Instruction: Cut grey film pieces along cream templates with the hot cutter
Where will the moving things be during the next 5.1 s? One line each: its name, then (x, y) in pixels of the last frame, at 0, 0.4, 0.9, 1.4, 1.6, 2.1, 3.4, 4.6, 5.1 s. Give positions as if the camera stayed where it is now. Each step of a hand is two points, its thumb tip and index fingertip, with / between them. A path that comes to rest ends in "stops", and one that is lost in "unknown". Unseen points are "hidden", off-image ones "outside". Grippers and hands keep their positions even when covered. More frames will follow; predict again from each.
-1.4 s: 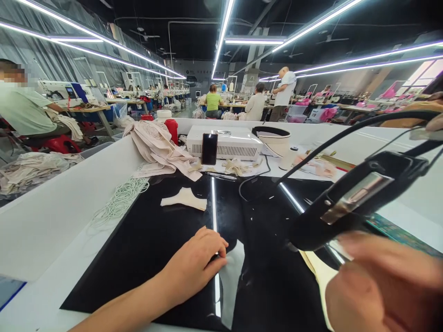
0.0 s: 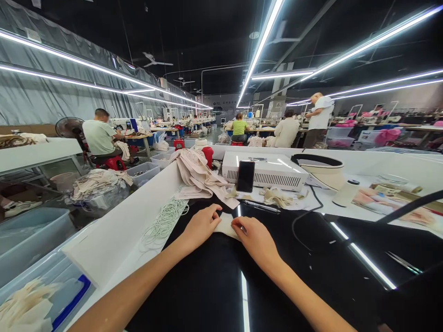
left hand: (220, 220)/(223, 211) (223, 224)/(223, 217) (239, 236)/(241, 229) outside outside outside outside (293, 311)/(277, 309) outside
right hand: (233, 225)/(233, 228) (235, 228)/(233, 229) outside outside outside outside outside outside outside

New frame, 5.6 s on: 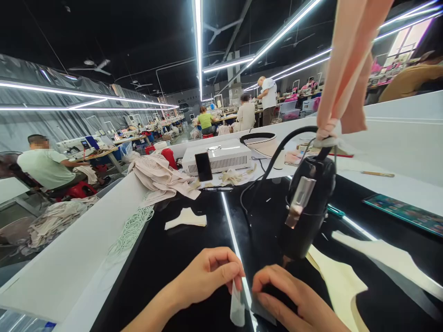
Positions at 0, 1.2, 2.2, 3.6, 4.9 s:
translucent grey film piece: (242, 300) (240, 278) hidden (239, 273) (239, 273)
translucent grey film piece: (405, 286) (405, 286) (405, 286) (397, 233) outside
left hand: (246, 265)/(243, 281) (230, 268)/(231, 285) unknown
right hand: (258, 291)/(258, 303) (263, 278)/(260, 286) (438, 318)/(426, 311) outside/(429, 231) outside

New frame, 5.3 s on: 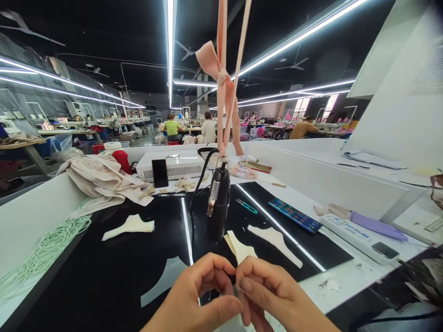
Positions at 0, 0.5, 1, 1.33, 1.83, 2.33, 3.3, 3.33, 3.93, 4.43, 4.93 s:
translucent grey film piece: (237, 293) (220, 286) (207, 279) (209, 276) (199, 274) (177, 298) (181, 286) (181, 286) (178, 278) stops
left hand: (247, 308)/(237, 284) (226, 296)/(217, 302) (197, 279)/(187, 289) (187, 271)/(176, 287) (179, 265)/(167, 289) (172, 283)/(164, 296) (181, 276)/(181, 280) (182, 276)/(180, 282) (170, 278)/(173, 277) (169, 282)/(168, 294) (168, 284)/(168, 296)
right hand: (237, 276)/(238, 294) (229, 272)/(219, 287) (229, 267)/(236, 286) (230, 264)/(239, 286) (225, 261)/(239, 293) unknown

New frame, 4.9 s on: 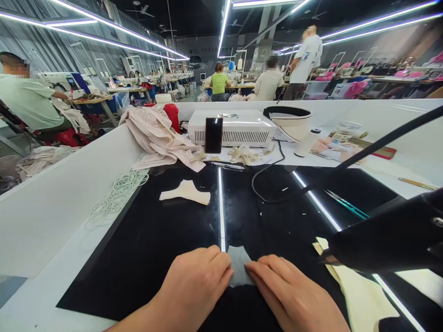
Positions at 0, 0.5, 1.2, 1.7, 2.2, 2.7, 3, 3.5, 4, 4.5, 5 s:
black handheld hot cutter: (395, 238) (395, 238) (395, 238) (395, 238) (373, 220) (352, 203) (346, 203) (329, 199) (320, 201) (304, 200) outside
translucent grey film piece: (239, 267) (238, 267) (244, 267) (252, 271) (257, 281) (258, 282) (258, 283) (257, 282) (257, 283) (257, 283) (261, 287)
left hand: (225, 265)/(225, 277) (225, 262)/(225, 272) (254, 296)/(247, 269) (258, 304)/(247, 273) (264, 320)/(250, 281) (268, 319)/(249, 278) (268, 319)/(249, 278) (268, 321)/(249, 279) (268, 318)/(249, 278) (268, 316)/(250, 278) (272, 331)/(263, 288)
right hand: (263, 276)/(248, 270) (260, 271)/(248, 272) (266, 276)/(249, 272) (287, 289)/(263, 275) unknown

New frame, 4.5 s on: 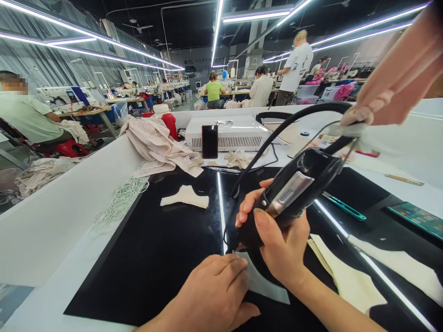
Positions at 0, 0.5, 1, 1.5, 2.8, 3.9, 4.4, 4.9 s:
black handheld hot cutter: (291, 198) (413, 228) (440, 253) (442, 250) (312, 223) (292, 230) (288, 226) (284, 225)
translucent grey film piece: (256, 280) (260, 284) (257, 278) (258, 277) (231, 276) (228, 285) (225, 288) (224, 290)
left hand: (267, 311)/(249, 277) (270, 325)/(262, 285) (261, 311)/(257, 279) (260, 310)/(256, 278) (209, 290)/(215, 275) (210, 296)/(217, 287) (205, 308)/(215, 294) (203, 304)/(213, 294)
right hand: (253, 205)/(262, 189) (344, 244)/(338, 210) (365, 263)/(356, 223) (365, 260)/(360, 225) (258, 252)/(264, 213) (232, 262)/(240, 220) (228, 261)/(238, 221) (229, 255)/(237, 222)

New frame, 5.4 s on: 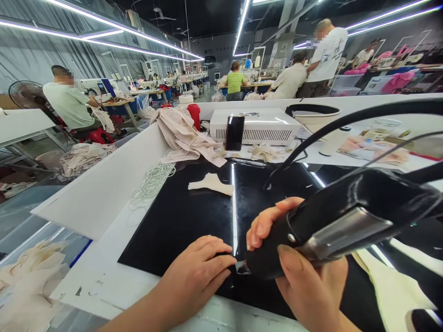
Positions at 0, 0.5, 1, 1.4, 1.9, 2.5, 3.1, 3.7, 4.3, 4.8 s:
black handheld hot cutter: (343, 223) (404, 207) (387, 205) (375, 209) (376, 225) (368, 241) (416, 216) (417, 207) (402, 209) (401, 222)
translucent grey film piece: (242, 267) (269, 261) (278, 267) (276, 267) (268, 271) (259, 271) (266, 252) (256, 255) stops
left hand: (227, 269)/(239, 263) (240, 265)/(251, 257) (260, 293)/(274, 253) (265, 308)/(273, 250) (266, 315)/(278, 240) (268, 316)/(283, 241) (245, 265)/(243, 262) (238, 233)/(246, 236) (256, 304)/(268, 252) (262, 312)/(280, 256)
right hand: (279, 239)/(281, 211) (337, 227)/(350, 185) (323, 220)/(333, 188) (319, 221)/(326, 191) (325, 238)/(325, 202) (317, 256)/(309, 214) (371, 227)/(365, 195) (346, 224)/(349, 194) (332, 224)/(337, 194) (329, 235)/(334, 203)

